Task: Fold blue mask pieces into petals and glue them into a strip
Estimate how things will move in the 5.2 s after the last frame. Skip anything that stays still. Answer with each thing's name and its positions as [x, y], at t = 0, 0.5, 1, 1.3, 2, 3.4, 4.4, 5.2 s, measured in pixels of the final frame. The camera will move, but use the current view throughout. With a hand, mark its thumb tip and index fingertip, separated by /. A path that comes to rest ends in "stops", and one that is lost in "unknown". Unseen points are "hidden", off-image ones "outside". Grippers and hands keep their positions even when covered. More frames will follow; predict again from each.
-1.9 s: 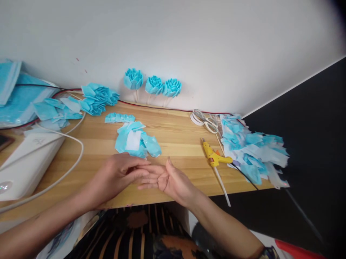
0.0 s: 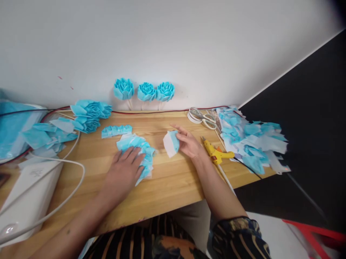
small blue-and-white mask piece: [171, 143] [179, 136] [179, 134] [172, 136] [150, 142] stops
small pile of blue and white mask squares: [137, 155] [145, 170] [147, 184] stops
thin wooden toothpick: [174, 128] [168, 128] [163, 128] [159, 128] hidden hidden hidden hidden
left hand: [141, 165]/[145, 156] [140, 174]/[150, 165] [151, 157]/[154, 144] [154, 134]/[155, 131] [149, 137]/[147, 140] [146, 133]/[145, 139] [151, 136]/[146, 141] [149, 138]/[147, 144]
right hand: [175, 135]/[171, 125] [182, 128]/[180, 120] [181, 127]/[180, 121] [173, 128]/[171, 122] [151, 142]/[149, 124] [154, 140]/[153, 125] [152, 143]/[152, 124] [158, 135]/[153, 127]

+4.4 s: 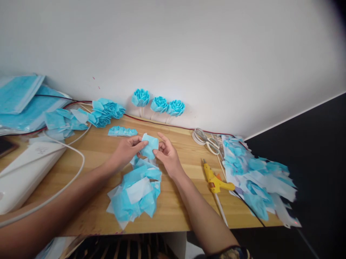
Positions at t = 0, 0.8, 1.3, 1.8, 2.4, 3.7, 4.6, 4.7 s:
small blue-and-white mask piece: [150, 146] [150, 148] [151, 149] [151, 150] [155, 152] [152, 156] [151, 148] [151, 149]
left hand: [153, 143]/[148, 147] [151, 144]/[148, 150] [151, 148]/[150, 155] [151, 151]/[151, 157] [152, 151]/[155, 155] [151, 150]/[149, 154] [148, 137]/[146, 144] [149, 138]/[145, 145]
right hand: [153, 150]/[157, 133] [160, 144]/[158, 135] [156, 149]/[153, 147] [156, 148]/[153, 148] [165, 143]/[160, 140] [156, 148]/[154, 151] [154, 149]/[156, 133] [154, 152]/[154, 134]

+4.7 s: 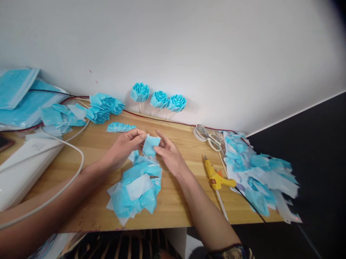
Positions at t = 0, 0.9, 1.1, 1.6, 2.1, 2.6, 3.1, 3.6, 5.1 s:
small blue-and-white mask piece: [151, 145] [156, 142] [154, 144] [150, 140] [159, 136] [153, 136] [150, 134] [155, 141] [153, 143]
left hand: [148, 134]/[145, 141] [152, 140]/[152, 144] [153, 143]/[151, 146] [150, 137]/[151, 139] [149, 135]/[150, 136] [156, 145]/[155, 142] [151, 138]/[151, 138] [154, 146]/[155, 144] [154, 144]/[153, 134]
right hand: [154, 148]/[154, 130] [160, 145]/[160, 132] [158, 147]/[158, 132] [164, 138]/[153, 137] [164, 139]/[163, 140] [156, 146]/[155, 147] [167, 139]/[169, 125] [164, 139]/[164, 128] [160, 143]/[162, 131]

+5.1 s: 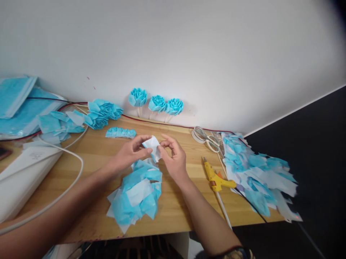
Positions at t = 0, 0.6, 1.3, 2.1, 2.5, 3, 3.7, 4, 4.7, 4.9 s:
small blue-and-white mask piece: [152, 147] [151, 144] [150, 140] [152, 145] [156, 150] [161, 151] [154, 146] [151, 143] [146, 143] [141, 138]
left hand: [153, 148]/[152, 138] [150, 144]/[149, 149] [145, 139]/[143, 149] [152, 148]/[149, 155] [153, 154]/[150, 162] [154, 157]/[154, 159] [151, 145]/[150, 149] [148, 141]/[146, 146] [148, 140]/[145, 145] [144, 136]/[140, 141]
right hand: [159, 147]/[160, 135] [164, 144]/[170, 126] [154, 149]/[156, 133] [159, 147]/[161, 130] [152, 154]/[158, 131] [160, 147]/[163, 131] [159, 148]/[163, 130] [161, 146]/[165, 128] [160, 149]/[162, 129] [156, 153]/[151, 140]

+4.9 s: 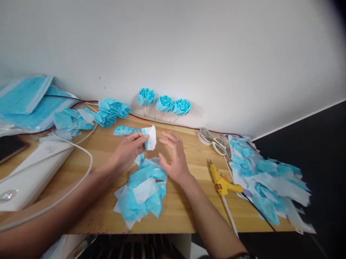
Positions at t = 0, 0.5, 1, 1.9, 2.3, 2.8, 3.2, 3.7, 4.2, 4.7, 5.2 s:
left hand: [152, 135]/[147, 140] [155, 139]/[153, 142] [156, 141]/[156, 140] [152, 135]/[151, 136] [151, 135]/[151, 137] [156, 141]/[152, 143] [154, 140]/[150, 144] [154, 139]/[151, 145] [150, 136]/[147, 144] [149, 136]/[147, 143] [152, 137]/[150, 144]
right hand: [163, 153]/[159, 139] [158, 152]/[151, 151] [161, 149]/[158, 146] [155, 145]/[151, 145] [162, 144]/[160, 137] [156, 146]/[160, 129] [160, 143]/[159, 131] [154, 148]/[156, 131] [165, 138]/[161, 132] [160, 143]/[162, 133] [166, 138]/[162, 139]

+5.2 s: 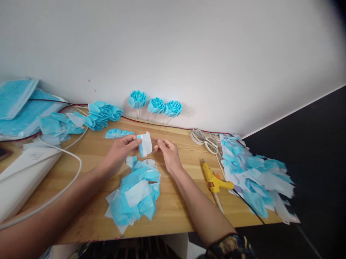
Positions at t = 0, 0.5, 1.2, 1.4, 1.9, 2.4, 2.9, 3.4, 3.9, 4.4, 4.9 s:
left hand: [143, 139]/[141, 146] [148, 144]/[144, 150] [143, 137]/[142, 147] [143, 139]/[140, 146] [137, 135]/[140, 137] [132, 141]/[134, 142] [132, 142]/[136, 141] [133, 142]/[137, 141] [134, 141]/[138, 141] [135, 142]/[139, 141] [135, 142]/[141, 143]
right hand: [157, 139]/[154, 140] [151, 145]/[151, 147] [153, 145]/[154, 148] [154, 144]/[155, 148] stops

